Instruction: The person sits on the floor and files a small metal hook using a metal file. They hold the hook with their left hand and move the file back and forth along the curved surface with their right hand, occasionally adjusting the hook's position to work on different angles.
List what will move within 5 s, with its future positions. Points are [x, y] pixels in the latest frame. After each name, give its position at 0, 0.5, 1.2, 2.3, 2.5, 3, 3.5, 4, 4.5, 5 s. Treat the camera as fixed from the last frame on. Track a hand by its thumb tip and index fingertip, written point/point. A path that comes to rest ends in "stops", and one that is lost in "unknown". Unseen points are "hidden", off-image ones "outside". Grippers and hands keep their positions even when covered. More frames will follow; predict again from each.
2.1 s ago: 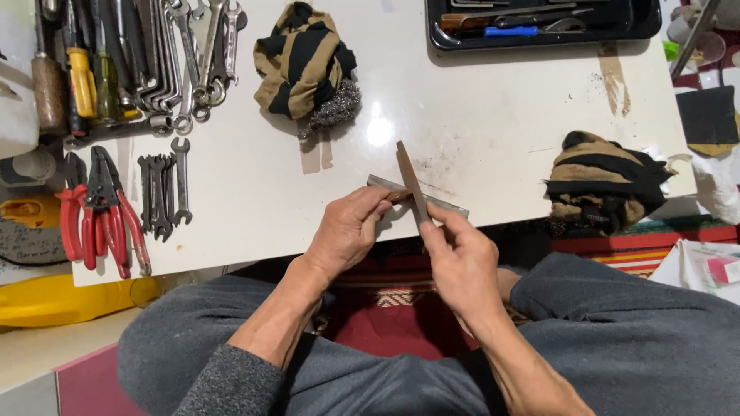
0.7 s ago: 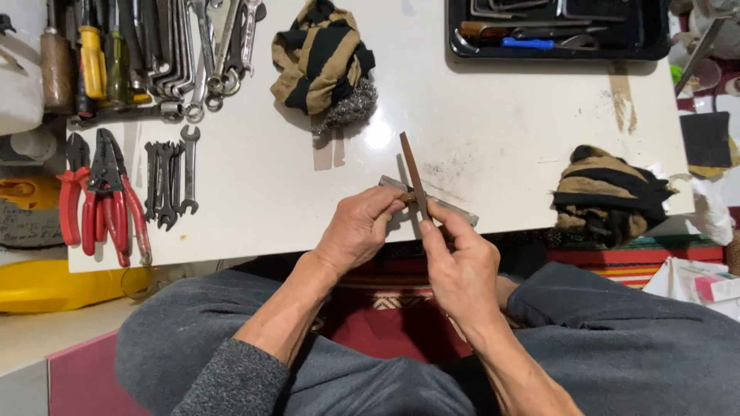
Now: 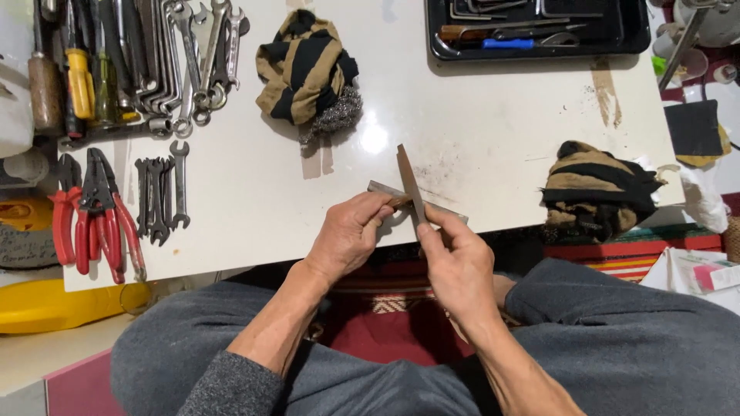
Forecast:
left hand: [394, 204]/[401, 208] [392, 203]/[399, 205] [390, 204]/[398, 207] [390, 203]/[398, 206] [391, 203]/[397, 207] [392, 202]/[400, 207] [391, 203]/[397, 207] [390, 202]/[399, 204] [391, 203]/[397, 210] [381, 195]/[394, 211]
right hand: [423, 229]/[422, 211] [424, 235]/[425, 218] [426, 229]/[425, 213] [428, 233]/[425, 214] [417, 222]/[414, 202] [432, 233]/[428, 209] [420, 235]/[420, 212] [427, 233]/[427, 207] [415, 233]/[417, 208] [431, 245]/[433, 218]

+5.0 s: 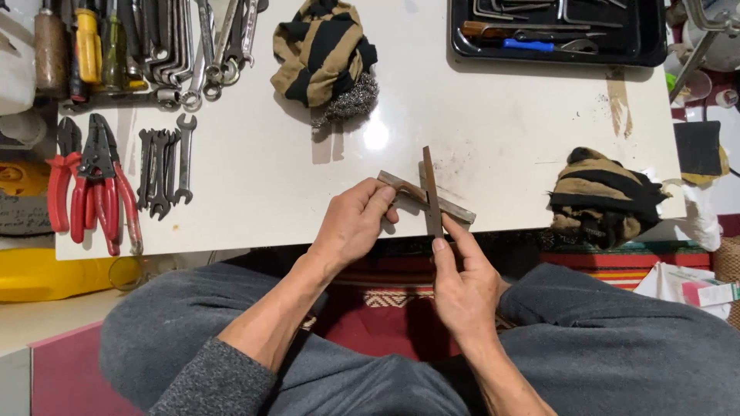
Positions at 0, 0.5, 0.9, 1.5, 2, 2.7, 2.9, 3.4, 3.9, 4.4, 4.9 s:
flat rusty metal file: [432, 196] [443, 210] [450, 212] [435, 206] [454, 214] [427, 197] [442, 202] [433, 191] [432, 204] [427, 199] [429, 196]
left hand: [388, 189]/[399, 206] [400, 198]/[412, 200] [403, 195]/[413, 194] [400, 190]/[407, 194] [399, 191]/[408, 197] [400, 191]/[407, 195] [401, 191]/[407, 192] [403, 190]/[407, 192] [405, 189]/[411, 200] [404, 189]/[414, 198] [404, 189]/[410, 209]
right hand: [435, 243]/[438, 217] [453, 263]/[455, 235] [460, 263]/[462, 236] [453, 250]/[448, 224] [469, 261]/[462, 236] [453, 240]/[448, 213] [462, 244]/[460, 220] [458, 229]/[454, 208] [451, 252]/[447, 227] [440, 251]/[435, 222] [443, 243]/[440, 218]

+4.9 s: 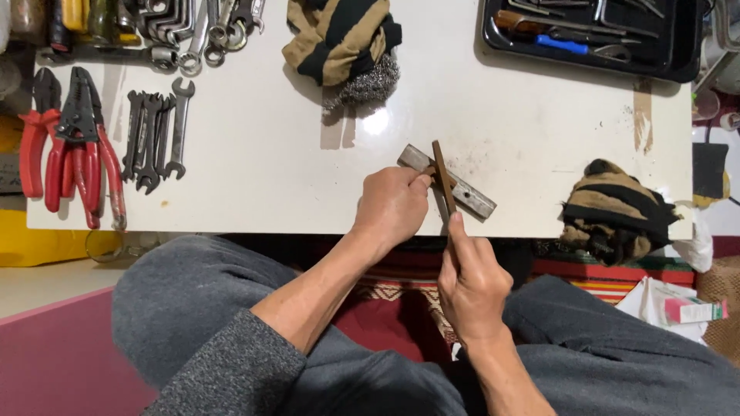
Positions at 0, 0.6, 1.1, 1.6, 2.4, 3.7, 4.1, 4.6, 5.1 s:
left hand: [421, 180]/[423, 201] [421, 177]/[423, 198] [420, 191]/[409, 203] [419, 192]/[404, 197] [413, 198]/[404, 194] stops

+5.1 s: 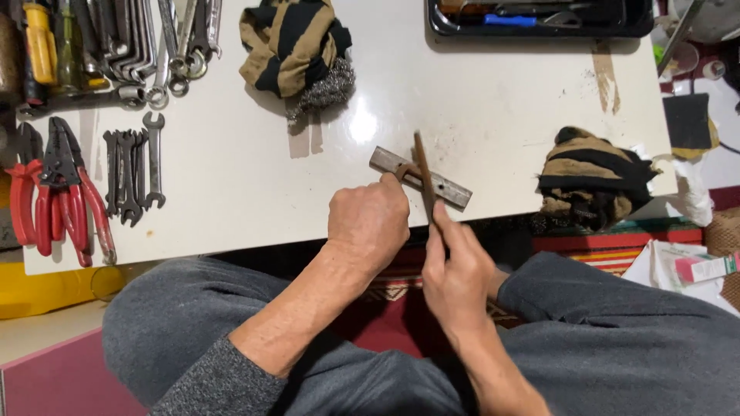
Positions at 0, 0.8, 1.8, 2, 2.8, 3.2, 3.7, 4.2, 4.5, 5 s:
flat rusty metal file: [427, 181] [451, 179] [441, 189] [438, 191] [438, 166] [440, 178] [443, 193] [442, 179] stops
small rusty L-shaped metal hook: [402, 169] [404, 176] [447, 168] [446, 170] hidden hidden [439, 172] hidden hidden hidden
left hand: [388, 202]/[381, 198] [390, 201]/[380, 210] [415, 161]/[410, 173] [411, 155]/[406, 169] [423, 157]/[419, 175] [417, 159]/[420, 170] [415, 161]/[419, 168] [425, 158]/[425, 173] [427, 157]/[422, 177] [432, 157]/[424, 179]
right hand: [434, 226]/[432, 206] [455, 234]/[457, 211] [459, 224]/[454, 202] [458, 226]/[454, 206] [448, 206]/[446, 187] [449, 218]/[446, 198] [448, 229]/[447, 208] [446, 224]/[446, 202] [444, 220]/[444, 198] [442, 219]/[442, 197]

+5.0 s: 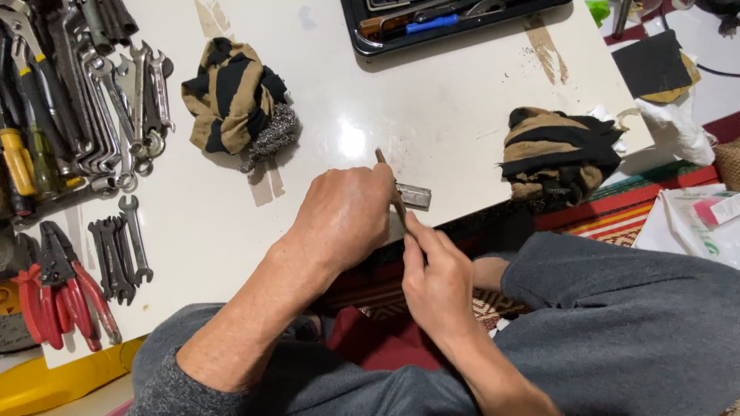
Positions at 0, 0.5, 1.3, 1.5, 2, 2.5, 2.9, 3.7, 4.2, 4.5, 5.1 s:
flat rusty metal file: [395, 196] [393, 185] [405, 217] [398, 191] [403, 216] [407, 179] [410, 209] [400, 196] [402, 204] [403, 210] [392, 192]
small rusty L-shaped metal hook: hidden hidden [395, 184] [395, 183] [394, 182] [385, 196] stops
left hand: [374, 184]/[375, 206] [372, 186]/[374, 203] [371, 187]/[374, 198] [374, 188]/[375, 197] [372, 187]/[374, 199] [356, 190]/[358, 198] [347, 184]/[345, 201] [345, 189]/[347, 210] [349, 178]/[347, 195] [353, 178]/[348, 184] [355, 174]/[349, 168]
right hand: [409, 238]/[404, 216] [408, 222]/[402, 203] [419, 248]/[410, 227] [418, 230]/[409, 212] [421, 248]/[410, 229] [420, 216]/[415, 197] [435, 252]/[424, 230] [426, 231]/[414, 215] [430, 238]/[416, 222] [433, 245]/[419, 229] [431, 224]/[414, 211]

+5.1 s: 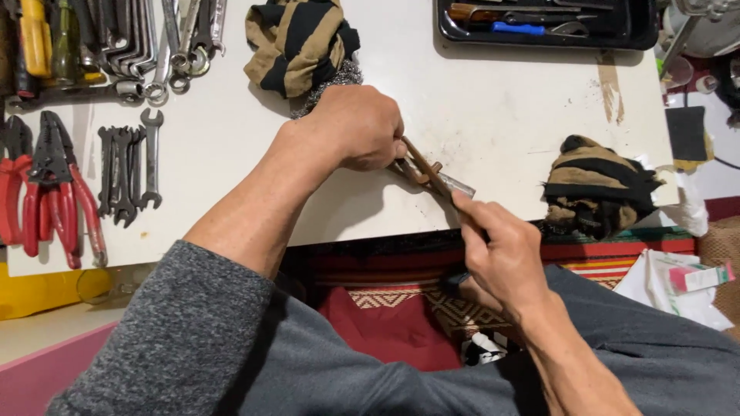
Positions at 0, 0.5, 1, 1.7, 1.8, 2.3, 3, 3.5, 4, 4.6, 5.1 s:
flat rusty metal file: [432, 174] [443, 197] [444, 192] [445, 180] [445, 179] [443, 192] [457, 168] [444, 211] [440, 195] [438, 196] [436, 182]
small rusty L-shaped metal hook: [416, 178] [418, 178] [418, 185] [423, 187] [424, 185] [423, 183] [423, 182] [426, 188] [427, 192] [425, 195] [427, 200]
left hand: [397, 149]/[388, 142] [399, 149]/[388, 144] [402, 159]/[384, 150] [402, 159]/[387, 152] [406, 159]/[389, 154] [397, 157]/[385, 157] [388, 165]/[390, 166] [389, 195]/[388, 199] [409, 202]/[396, 214] [410, 206]/[404, 214] [408, 211]/[405, 214]
right hand: [461, 215]/[451, 198] [466, 239]/[456, 218] [461, 233]/[456, 214] [454, 223]/[454, 206] [454, 223]/[453, 206] [455, 241]/[458, 214] [466, 218]/[469, 190] [447, 261]/[451, 235] [445, 242]/[448, 220] [440, 241]/[443, 219] [442, 226]/[445, 206]

